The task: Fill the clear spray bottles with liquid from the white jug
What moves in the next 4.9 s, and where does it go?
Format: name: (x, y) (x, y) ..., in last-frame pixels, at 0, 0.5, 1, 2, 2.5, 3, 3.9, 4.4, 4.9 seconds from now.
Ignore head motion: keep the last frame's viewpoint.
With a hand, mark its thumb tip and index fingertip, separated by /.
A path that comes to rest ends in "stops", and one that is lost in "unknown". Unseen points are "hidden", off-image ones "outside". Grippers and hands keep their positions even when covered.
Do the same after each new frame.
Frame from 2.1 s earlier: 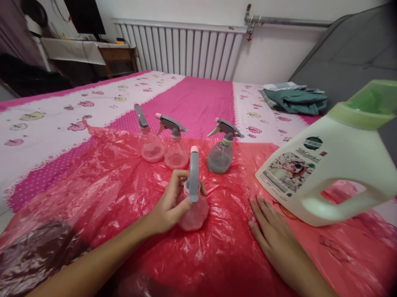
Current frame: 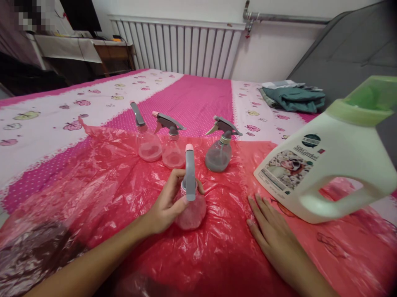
left hand: (189, 198)/(194, 183) (188, 196)/(196, 183) (189, 196)/(197, 183) (189, 196)/(196, 182) (189, 195)/(196, 184) (189, 194)/(197, 184) (188, 196)/(196, 185) (185, 190)/(202, 181) (185, 190)/(201, 185)
right hand: (250, 219)/(248, 199) (257, 213)/(253, 211) (260, 209)/(258, 215) (256, 204)/(263, 216) (259, 206)/(257, 213) (259, 211)/(256, 213) (258, 212)/(253, 214) (259, 212)/(254, 216) (259, 212)/(254, 217)

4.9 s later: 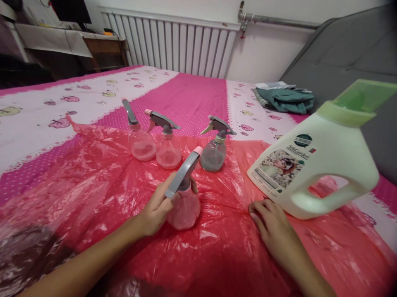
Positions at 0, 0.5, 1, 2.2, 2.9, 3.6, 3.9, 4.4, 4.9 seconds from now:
left hand: (179, 191)/(196, 186) (180, 192)/(196, 181) (181, 190)/(186, 182) (180, 192)/(188, 187) (182, 192)/(190, 185) (181, 192)/(187, 180) stops

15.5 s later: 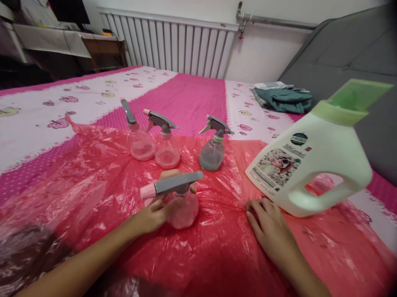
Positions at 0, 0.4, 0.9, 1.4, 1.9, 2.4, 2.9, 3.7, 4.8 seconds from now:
left hand: (181, 196)/(188, 189) (177, 193)/(191, 185) (173, 188)/(186, 180) (178, 193)/(189, 179) (173, 186)/(188, 182) (177, 191)/(189, 184) (174, 187)/(191, 188) (168, 185)/(189, 190) (178, 193)/(186, 179)

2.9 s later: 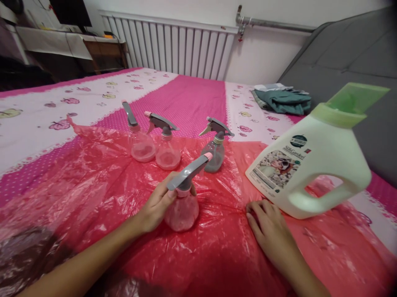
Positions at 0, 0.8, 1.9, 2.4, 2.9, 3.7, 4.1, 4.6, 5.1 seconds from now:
left hand: (175, 189)/(192, 189) (169, 187)/(190, 191) (179, 195)/(187, 180) (174, 193)/(187, 182) (174, 198)/(187, 185) (179, 198)/(193, 191) (180, 198)/(187, 182) (181, 197)/(194, 187) (183, 192)/(199, 181)

